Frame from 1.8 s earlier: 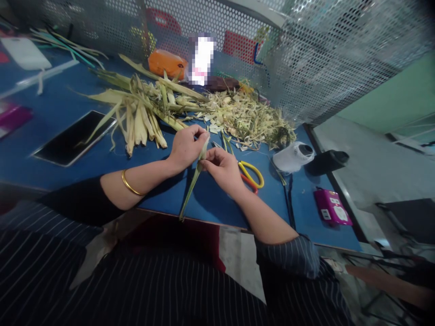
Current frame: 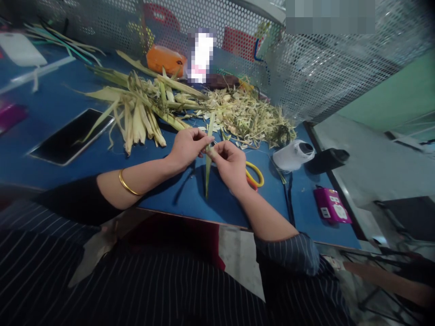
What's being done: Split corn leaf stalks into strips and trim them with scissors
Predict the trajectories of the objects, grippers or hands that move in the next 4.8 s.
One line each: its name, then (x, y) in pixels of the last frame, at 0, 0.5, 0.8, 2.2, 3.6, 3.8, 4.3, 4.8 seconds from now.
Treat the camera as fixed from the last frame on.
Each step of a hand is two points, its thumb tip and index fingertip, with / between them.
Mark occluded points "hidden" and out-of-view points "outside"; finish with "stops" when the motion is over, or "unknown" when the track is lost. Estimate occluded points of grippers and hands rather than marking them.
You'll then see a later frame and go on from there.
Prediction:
green corn leaf strips: (209, 156) (207, 153) (212, 146) (205, 135) (215, 139) (214, 134) (222, 142) (204, 160)
left hand: (215, 138)/(208, 144) (212, 134)/(206, 139) (219, 140)/(211, 148) (211, 133)/(206, 137) (212, 138)/(213, 148) (212, 134)/(211, 146) (212, 134)/(213, 147) (222, 150)/(221, 157)
right hand: (210, 152)/(214, 155) (207, 153)/(212, 157) (213, 148)/(217, 153) (224, 140)/(228, 149) (242, 134)/(244, 136) (264, 121)/(256, 126) (265, 122)/(258, 129) (233, 133)/(236, 135)

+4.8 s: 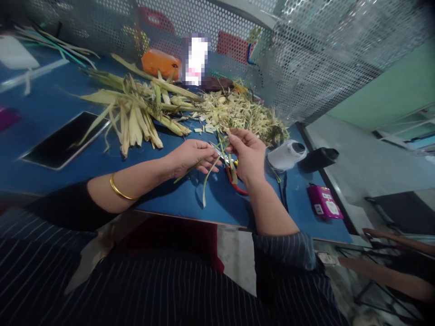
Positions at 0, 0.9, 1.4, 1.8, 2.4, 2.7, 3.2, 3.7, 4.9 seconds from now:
green corn leaf strips: (200, 161) (192, 136) (194, 139) (197, 137) (197, 133) (200, 133) (197, 133) (199, 142) (207, 135)
left hand: (219, 151)/(218, 158) (196, 122)/(199, 128) (197, 125)/(199, 129) (202, 126)/(203, 131) (206, 130)/(209, 136) (206, 132)/(211, 138) (202, 133)/(206, 136) (204, 140)/(206, 145) (209, 146)/(209, 150)
right hand: (229, 134)/(232, 136) (199, 158)/(204, 164) (196, 156)/(200, 166) (195, 159)/(197, 168) (199, 156)/(201, 165) (204, 151)/(205, 163) (230, 141)/(231, 150) (234, 144)/(237, 150) (228, 135)/(229, 146)

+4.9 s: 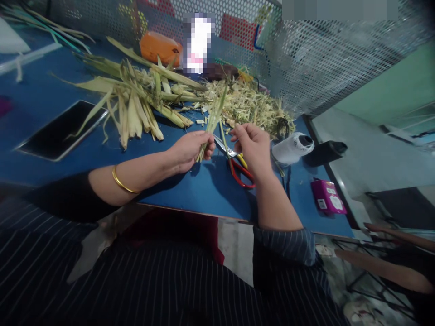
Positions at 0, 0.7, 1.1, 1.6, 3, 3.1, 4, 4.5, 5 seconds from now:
green corn leaf strips: (211, 127) (201, 117) (197, 110) (209, 140) (233, 135) (232, 134) (233, 130) (228, 132) (228, 132)
left hand: (213, 138)/(213, 142) (202, 128)/(206, 134) (198, 120)/(202, 126) (214, 143)/(213, 147) (220, 141)/(216, 154) (218, 138)/(212, 151) (230, 131)/(225, 142) (225, 135)/(220, 142) (224, 134)/(220, 144)
right hand: (233, 126)/(233, 138) (225, 137)/(228, 142) (237, 134)/(234, 134) (244, 133)/(232, 140) (236, 126)/(234, 134) (244, 122)/(242, 129) (237, 126)/(235, 130) (232, 130)/(232, 135) (235, 127)/(233, 134)

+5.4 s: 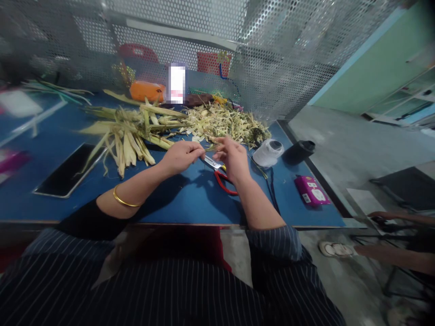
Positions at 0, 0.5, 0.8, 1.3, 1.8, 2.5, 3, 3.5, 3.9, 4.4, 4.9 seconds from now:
green corn leaf strips: (200, 151) (180, 159) (179, 164) (179, 168) (177, 173) (173, 170) (172, 167) (173, 165) (173, 167) (172, 167) (169, 162)
scissors with red and yellow handles: (221, 172) (219, 171) (211, 174) (207, 176) (207, 176) (207, 176) (208, 178) (224, 187) (218, 191) (212, 176) (223, 178)
white thread spool: (268, 152) (268, 152) (268, 152) (268, 152) (268, 152) (251, 151) stops
left hand: (203, 152)/(203, 160) (198, 142)/(199, 148) (194, 141)/(195, 145) (198, 143)/(199, 149) (205, 154)/(205, 161) (198, 152)/(199, 156) (195, 147)/(196, 152) stops
right hand: (226, 134)/(218, 142) (222, 161)/(230, 165) (221, 170)/(225, 170) (243, 153)/(241, 153) (207, 178)/(207, 180) (247, 141)/(269, 137) (223, 174)/(230, 165) (229, 195)/(229, 187) (228, 189)/(222, 183) (217, 169)/(217, 173) (228, 180)/(232, 176)

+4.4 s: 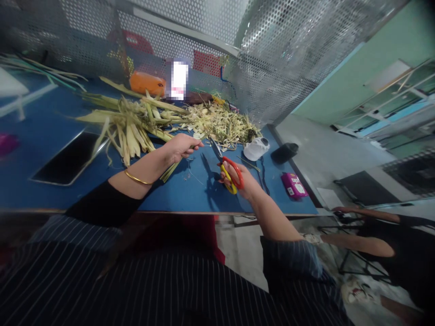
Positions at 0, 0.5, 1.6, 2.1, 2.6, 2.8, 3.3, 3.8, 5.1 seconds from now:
green corn leaf strips: (178, 159) (178, 154) (180, 155) (182, 151) (188, 147) (195, 151) (184, 139) (192, 135) (195, 138)
scissors with red and yellow handles: (226, 166) (227, 171) (232, 177) stops
left hand: (201, 142)/(202, 147) (201, 140)/(203, 144) (200, 135)/(204, 140) (204, 141)/(204, 146) (201, 144)/(201, 150) (203, 152)/(202, 157) (196, 136)/(195, 140) (205, 136)/(205, 141) (206, 141)/(205, 147)
right hand: (224, 162)/(221, 167) (228, 174)/(232, 170) (209, 140)/(212, 142) (225, 128)/(227, 133) (231, 125)/(231, 131) (227, 128)/(227, 134) (208, 151)/(207, 156) (212, 142)/(213, 146) (217, 134)/(220, 139)

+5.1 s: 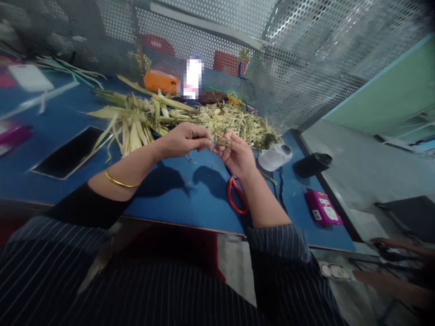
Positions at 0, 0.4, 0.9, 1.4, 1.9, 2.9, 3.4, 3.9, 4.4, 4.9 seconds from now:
green corn leaf strips: (197, 139) (183, 143) (190, 136) (187, 146) (188, 139) (186, 150) (188, 159) (190, 171) (186, 178) (188, 173)
left hand: (210, 144)/(209, 151) (201, 146)/(200, 151) (207, 134)/(207, 142) (202, 153)/(202, 159) (205, 136)/(205, 144) (208, 138)/(206, 145) (213, 145)/(210, 152) (206, 149)/(208, 151) (204, 155)/(204, 160) (202, 148)/(203, 149)
right hand: (224, 137)/(227, 142) (209, 147)/(210, 155) (214, 142)/(216, 147) (214, 145)/(214, 150) (213, 142)/(215, 147) (211, 148)/(208, 155) (218, 141)/(217, 150) (216, 140)/(215, 148) (207, 146)/(210, 153) (201, 154)/(199, 156)

